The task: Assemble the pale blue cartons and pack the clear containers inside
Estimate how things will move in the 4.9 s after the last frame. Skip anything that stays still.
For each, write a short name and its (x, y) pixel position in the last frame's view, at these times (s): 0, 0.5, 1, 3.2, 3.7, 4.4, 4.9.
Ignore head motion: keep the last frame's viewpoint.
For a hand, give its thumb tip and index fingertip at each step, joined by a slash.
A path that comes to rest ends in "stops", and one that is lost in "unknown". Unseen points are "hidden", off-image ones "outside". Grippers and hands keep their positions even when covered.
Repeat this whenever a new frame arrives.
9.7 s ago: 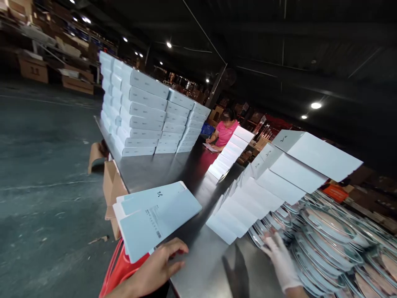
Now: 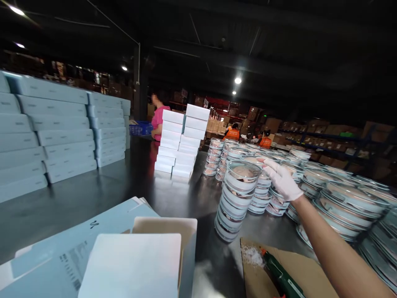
pale blue carton: hidden hidden (200, 285) (204, 290) (195, 294) (194, 285) (191, 285)
green hot glue gun: (282, 277) (282, 277) hidden (240, 292) (281, 290) outside outside
clear oval container: (243, 172) (226, 204) (202, 250) hidden hidden hidden hidden

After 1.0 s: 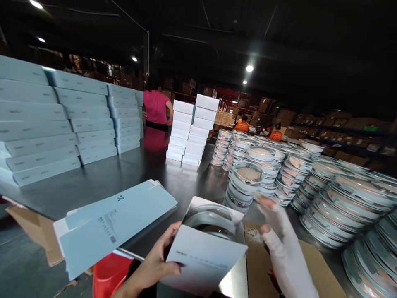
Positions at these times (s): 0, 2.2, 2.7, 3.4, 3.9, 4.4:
pale blue carton: (208, 248) (212, 252) (204, 254) (203, 247) (201, 246) (207, 203)
green hot glue gun: hidden (241, 257) (278, 258) (277, 266) stops
left hand: (180, 269)/(188, 224) (208, 254)/(211, 227) (195, 246)/(198, 222) (188, 261)/(193, 234) (189, 258)/(195, 246) (162, 212)/(157, 199)
right hand: (258, 219)/(257, 202) (231, 271)/(233, 273) (269, 273)/(261, 270) (237, 257)/(248, 211) (222, 259)/(220, 235) (210, 228)/(216, 211)

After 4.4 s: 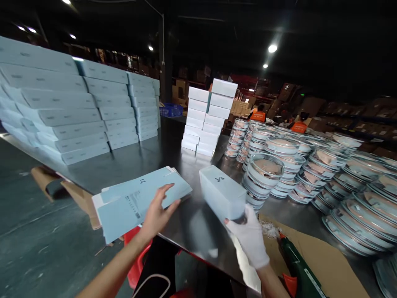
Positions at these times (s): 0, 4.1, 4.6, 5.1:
pale blue carton: (140, 201) (219, 274) (220, 280) (219, 297)
green hot glue gun: (299, 267) hidden outside (300, 276)
left hand: (179, 199)/(175, 186) (213, 290)/(221, 262) (209, 284)/(214, 257) (208, 296)/(212, 268)

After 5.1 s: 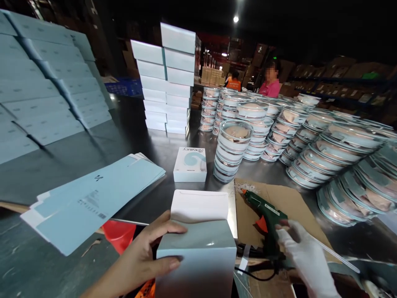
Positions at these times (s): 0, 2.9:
pale blue carton: (197, 252) (210, 212)
green hot glue gun: (265, 215) (278, 220)
left hand: (179, 258)/(185, 234) (181, 217)/(196, 178)

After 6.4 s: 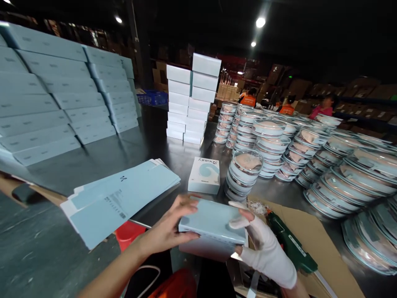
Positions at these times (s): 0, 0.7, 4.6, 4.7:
pale blue carton: (212, 228) (208, 195) (210, 169) (210, 169)
pale blue carton: (123, 199) (123, 199) (210, 266) (209, 267)
green hot glue gun: (292, 244) (292, 244) (281, 281) (292, 284)
left hand: (195, 236)/(196, 215) (171, 192)/(166, 177) (197, 268)/(203, 240) (197, 269)/(202, 240)
right hand: (236, 245)/(236, 212) (214, 222)/(217, 204) (296, 277)/(277, 278) (297, 278)/(279, 278)

